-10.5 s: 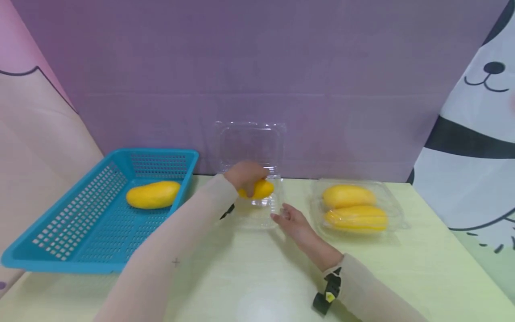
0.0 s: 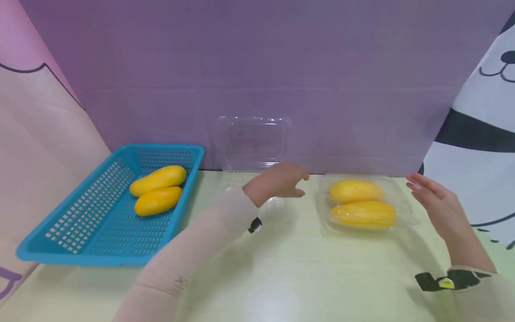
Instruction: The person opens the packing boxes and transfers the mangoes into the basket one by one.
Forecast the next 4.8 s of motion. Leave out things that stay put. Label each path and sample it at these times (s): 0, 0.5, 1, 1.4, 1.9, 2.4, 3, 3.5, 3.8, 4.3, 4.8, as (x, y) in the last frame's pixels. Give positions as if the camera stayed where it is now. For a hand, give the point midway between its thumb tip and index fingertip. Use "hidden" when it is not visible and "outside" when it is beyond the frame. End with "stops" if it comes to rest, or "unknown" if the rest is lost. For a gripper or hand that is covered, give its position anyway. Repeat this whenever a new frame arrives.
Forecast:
left hand: (307, 189) (322, 196) (329, 201) (337, 206) (348, 212) (346, 217) (347, 216) (348, 211) (348, 212) (348, 217) (347, 220)
right hand: (413, 177) (415, 188) (407, 198) (404, 205) (399, 208) stops

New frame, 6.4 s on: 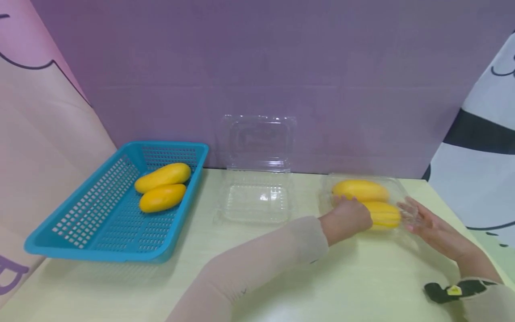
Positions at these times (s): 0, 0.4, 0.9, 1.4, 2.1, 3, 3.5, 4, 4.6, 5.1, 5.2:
left hand: (358, 222) (357, 218) (357, 221) (357, 221) (355, 217) (393, 221) (406, 218) (409, 213) (414, 222) (407, 216) (404, 216)

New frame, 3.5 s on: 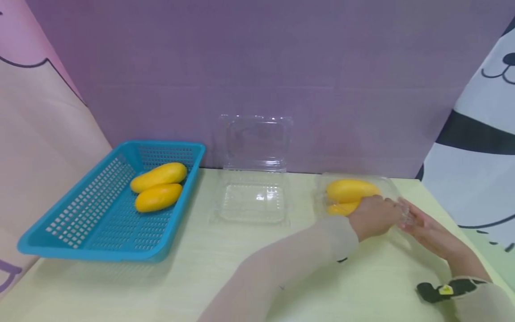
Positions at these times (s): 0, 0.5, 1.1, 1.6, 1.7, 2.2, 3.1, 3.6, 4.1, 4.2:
clear plastic clamshell box: (360, 202) (360, 203) (360, 203) (360, 202) (361, 202) (359, 202) (361, 199) (361, 195) (360, 187) (359, 185)
left hand: (399, 217) (401, 213) (407, 221) (400, 215) (397, 215) (372, 217) (358, 204) (354, 175) (340, 144) (337, 141)

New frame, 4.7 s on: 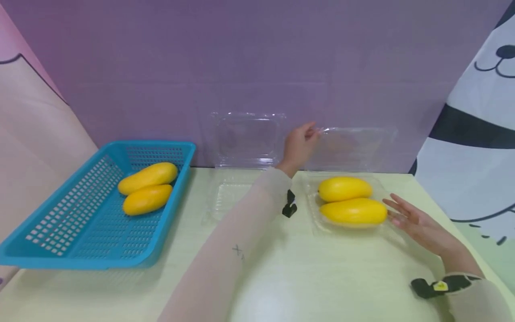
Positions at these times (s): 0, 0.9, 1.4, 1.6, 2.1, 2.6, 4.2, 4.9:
large yellow mango: (354, 212) (354, 212) (354, 212) (354, 212) (354, 212) (354, 212) hidden (361, 200)
left hand: (320, 127) (306, 156) (309, 156) (314, 154) (352, 179) (363, 205) unknown

